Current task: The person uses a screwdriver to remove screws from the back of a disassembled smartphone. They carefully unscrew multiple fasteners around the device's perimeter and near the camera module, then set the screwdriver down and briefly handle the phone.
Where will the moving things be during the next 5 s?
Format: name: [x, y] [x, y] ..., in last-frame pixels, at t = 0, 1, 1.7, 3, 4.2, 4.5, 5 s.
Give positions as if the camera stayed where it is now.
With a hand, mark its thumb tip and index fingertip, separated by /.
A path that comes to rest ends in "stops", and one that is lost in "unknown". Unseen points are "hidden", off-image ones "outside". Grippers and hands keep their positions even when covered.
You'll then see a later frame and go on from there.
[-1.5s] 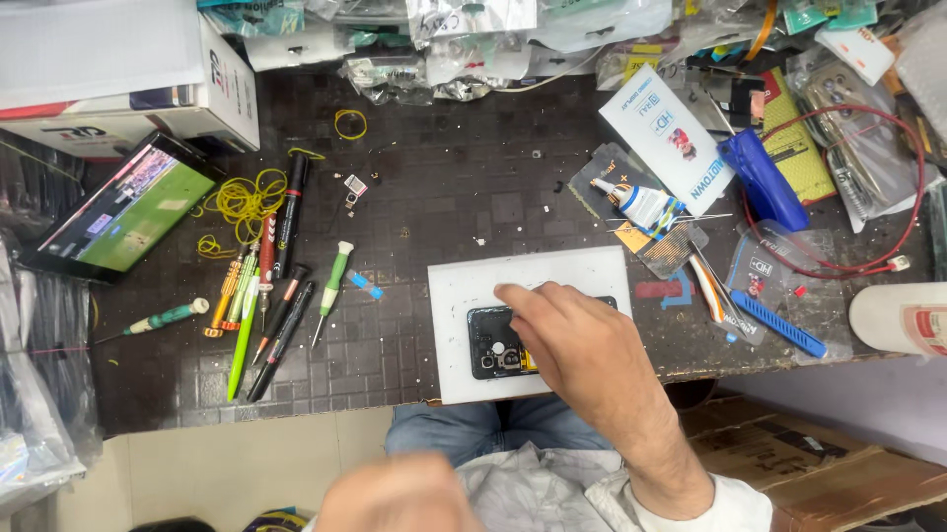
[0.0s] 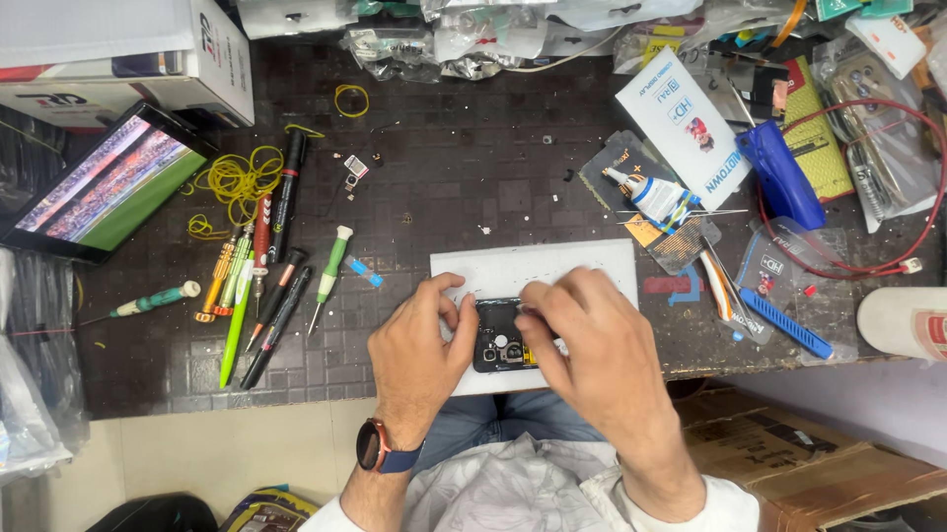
pink-red metal precision screwdriver: [527, 313] [508, 315] [551, 269] [579, 257] [591, 334] [590, 337] [589, 343]
right hand: [525, 320]/[527, 296] [513, 334]/[496, 299] [538, 269]/[551, 242] [578, 260]/[604, 237] [567, 347]/[624, 287] [565, 352]/[621, 290] [565, 357]/[620, 302]

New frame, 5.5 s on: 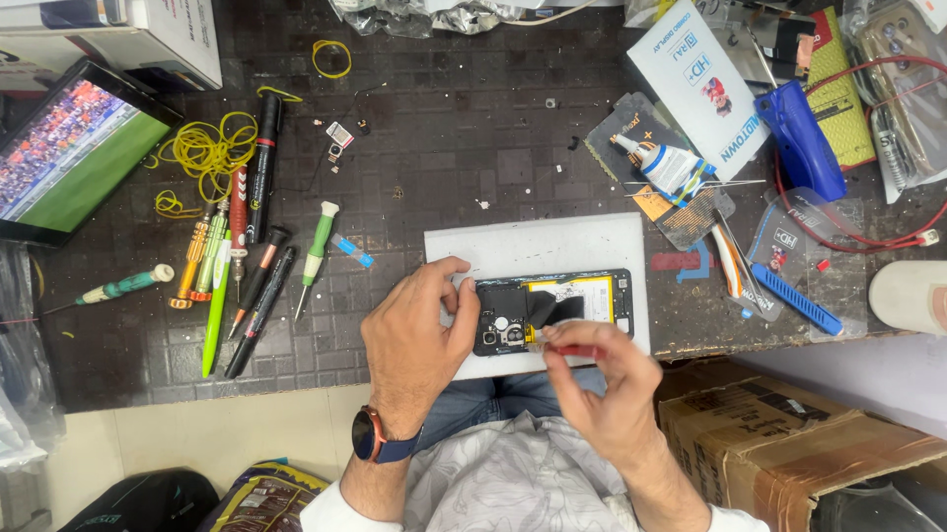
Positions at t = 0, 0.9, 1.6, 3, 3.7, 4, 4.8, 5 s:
pink-red metal precision screwdriver: [573, 350] [533, 341] [550, 358] [540, 359] [562, 343] [564, 344] [518, 387] [520, 381]
right hand: [551, 353]/[575, 327] [537, 375]/[522, 340] [540, 374]/[540, 367] [526, 376]/[538, 366] [538, 355]/[598, 307] [539, 355]/[598, 311] [507, 408]/[503, 401] [495, 409]/[498, 397]

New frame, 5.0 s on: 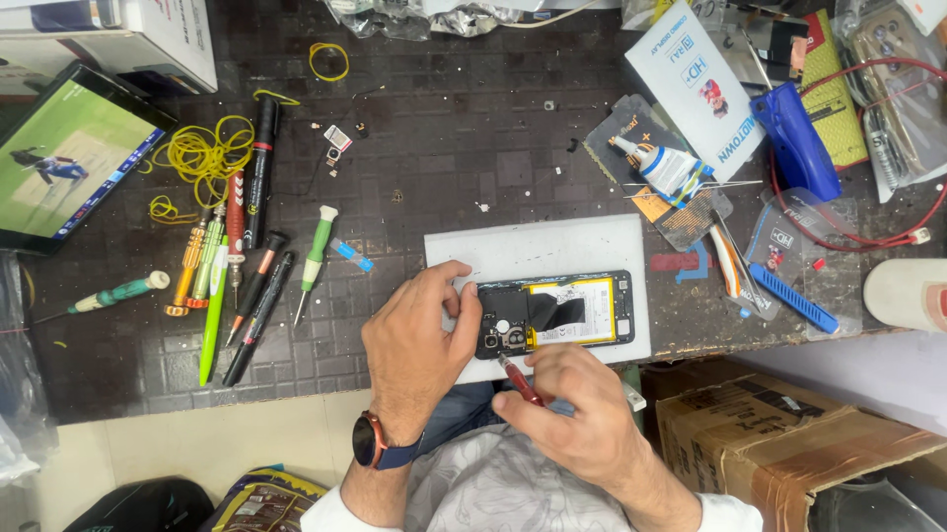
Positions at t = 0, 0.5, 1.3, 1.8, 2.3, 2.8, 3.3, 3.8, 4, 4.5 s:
pink-red metal precision screwdriver: [521, 384] [514, 364] [512, 361] [534, 370] [529, 386] [537, 395] [513, 377] [500, 367] [500, 371] [512, 377]
right hand: [495, 412]/[499, 401] [512, 395]/[504, 371] [513, 390]/[513, 363] [519, 386]/[547, 366] [482, 405]/[540, 384] [472, 389]/[528, 372] [502, 401]/[512, 361] [503, 393]/[496, 371] [504, 398]/[491, 374] [507, 398]/[485, 376]

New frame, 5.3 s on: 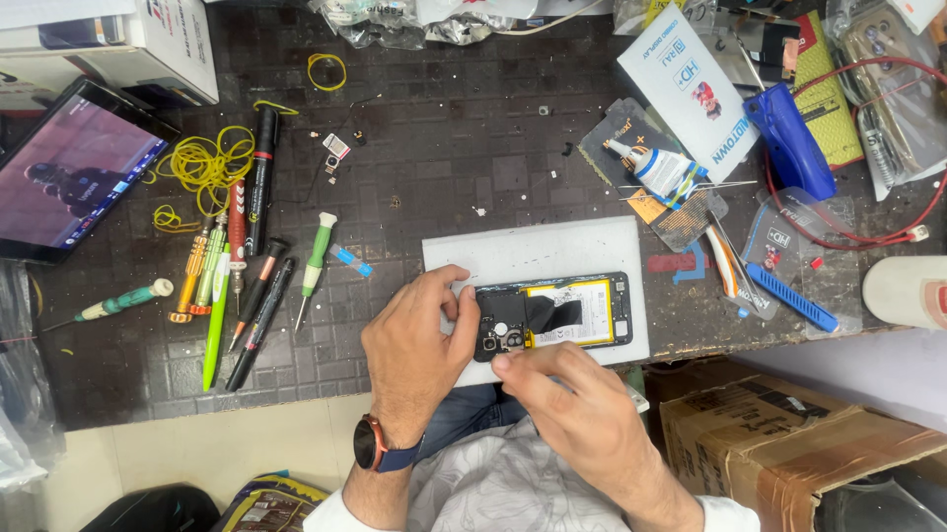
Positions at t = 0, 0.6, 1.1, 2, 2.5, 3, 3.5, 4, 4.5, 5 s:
pink-red metal precision screwdriver: [505, 364] [507, 374] [516, 384] [453, 258] [443, 256] [518, 243] [566, 308] [558, 307] [559, 308] [530, 326]
right hand: [511, 388]/[499, 361] [488, 393]/[491, 381] [488, 389]/[520, 374] [470, 278]/[459, 250] [459, 270]/[451, 247] [539, 247]/[540, 230] [569, 306]/[582, 293] [558, 307]/[573, 291] [559, 308]/[575, 290] [534, 332]/[544, 325]

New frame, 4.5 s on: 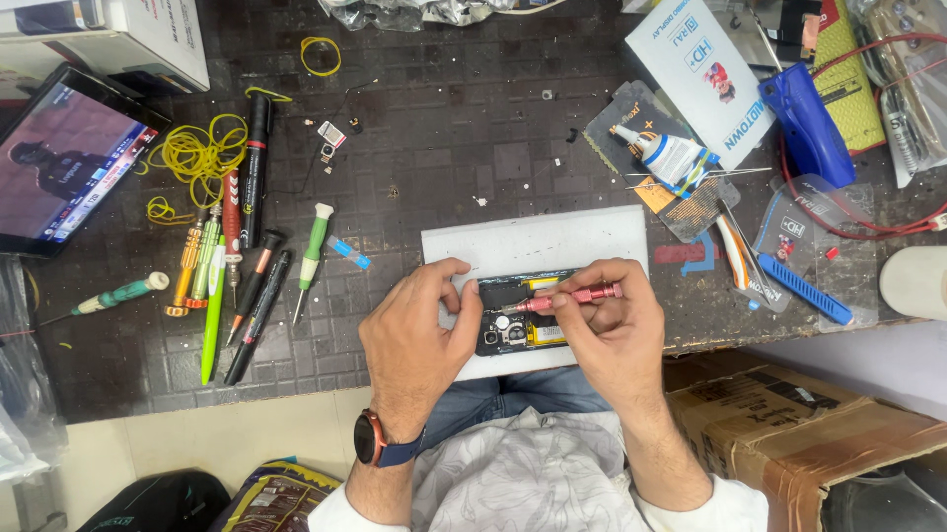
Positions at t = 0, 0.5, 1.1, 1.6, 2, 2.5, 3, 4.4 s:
pink-red metal precision screwdriver: [562, 299] [533, 317] [518, 325] [505, 332] [505, 338] [507, 318] stops
right hand: [562, 299]/[579, 280] [537, 324]/[547, 316] [482, 344]/[461, 311] [490, 329]/[509, 320] [503, 339]/[506, 334] [495, 329]/[526, 315] [481, 343]/[518, 325] [492, 339]/[512, 324]

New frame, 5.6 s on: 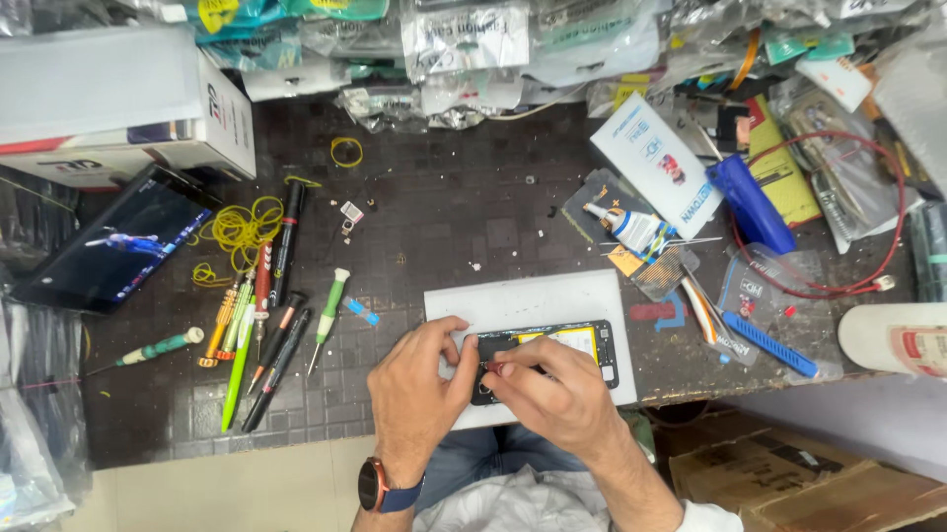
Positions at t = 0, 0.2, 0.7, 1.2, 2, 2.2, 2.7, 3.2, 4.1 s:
pink-red metal precision screwdriver: [499, 368] [499, 358] [493, 341] [482, 329] [491, 334] [481, 338] [482, 364] [488, 351] [488, 362]
left hand: [472, 340]/[461, 325] [470, 338]/[459, 323] [469, 327]/[458, 316] [468, 324]/[455, 314] [464, 323]/[453, 317] [465, 324]/[454, 317] [467, 329]/[454, 321] [462, 326]/[452, 322] [456, 322]/[447, 314]
right hand: [491, 375]/[512, 362] [495, 368]/[514, 352] [482, 354]/[501, 333] [485, 349]/[487, 328] [475, 351]/[490, 328] [483, 360]/[489, 341] [482, 376]/[485, 367] [492, 368]/[494, 353] [470, 367]/[489, 365]

